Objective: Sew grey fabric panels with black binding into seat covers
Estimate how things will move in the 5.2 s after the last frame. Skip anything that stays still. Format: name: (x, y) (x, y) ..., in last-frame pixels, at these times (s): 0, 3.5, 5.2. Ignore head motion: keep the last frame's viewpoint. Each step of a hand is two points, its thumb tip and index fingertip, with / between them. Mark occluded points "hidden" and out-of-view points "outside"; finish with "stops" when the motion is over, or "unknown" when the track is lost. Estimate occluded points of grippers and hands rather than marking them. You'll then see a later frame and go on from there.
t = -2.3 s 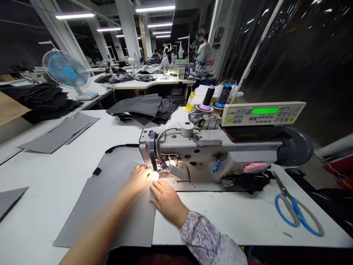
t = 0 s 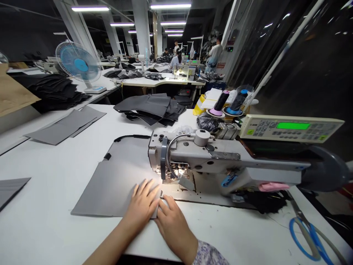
grey and black seat cover panel with binding: (119, 177) (123, 201) (145, 105)
left hand: (148, 194)/(153, 183) outside (75, 139)/(69, 139)
right hand: (156, 217)/(153, 209) (146, 237)/(141, 212) unknown

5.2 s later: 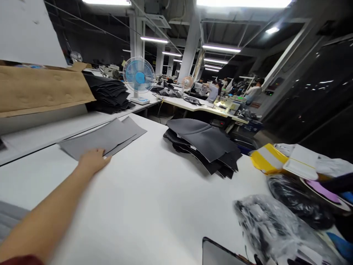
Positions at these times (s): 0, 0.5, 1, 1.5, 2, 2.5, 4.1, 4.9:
small grey seamed panel: (97, 140) (60, 156) outside outside outside outside hidden hidden
large rounded grey fabric panel: (10, 219) (10, 219) (10, 219) hidden outside outside outside outside
left hand: (112, 157)/(104, 154) (51, 168)/(71, 151) outside unknown

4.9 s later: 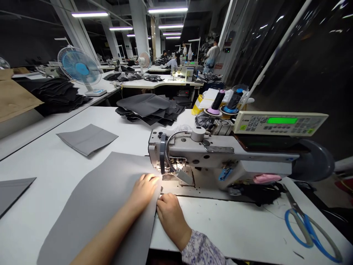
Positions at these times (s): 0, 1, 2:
large rounded grey fabric panel: (102, 210) (108, 209) (91, 227)
right hand: (159, 204)/(158, 212) (311, 178)/(347, 173) (159, 219)/(157, 223)

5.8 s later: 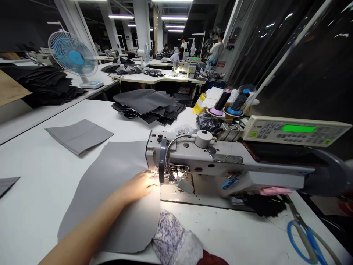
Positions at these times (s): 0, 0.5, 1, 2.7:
large rounded grey fabric panel: (110, 195) (112, 194) (108, 192) (110, 185)
left hand: (153, 185)/(163, 187) (153, 183)/(161, 186) (146, 189)/(159, 187) unknown

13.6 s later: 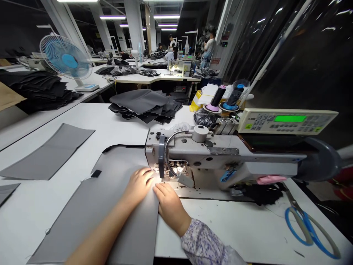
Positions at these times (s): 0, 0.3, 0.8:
large rounded grey fabric panel: (105, 210) (104, 206) (101, 203)
left hand: (150, 178)/(154, 174) (150, 177)/(154, 175) (146, 193)/(157, 180)
right hand: (162, 199)/(151, 189) (161, 197)/(152, 186) (155, 214)/(155, 204)

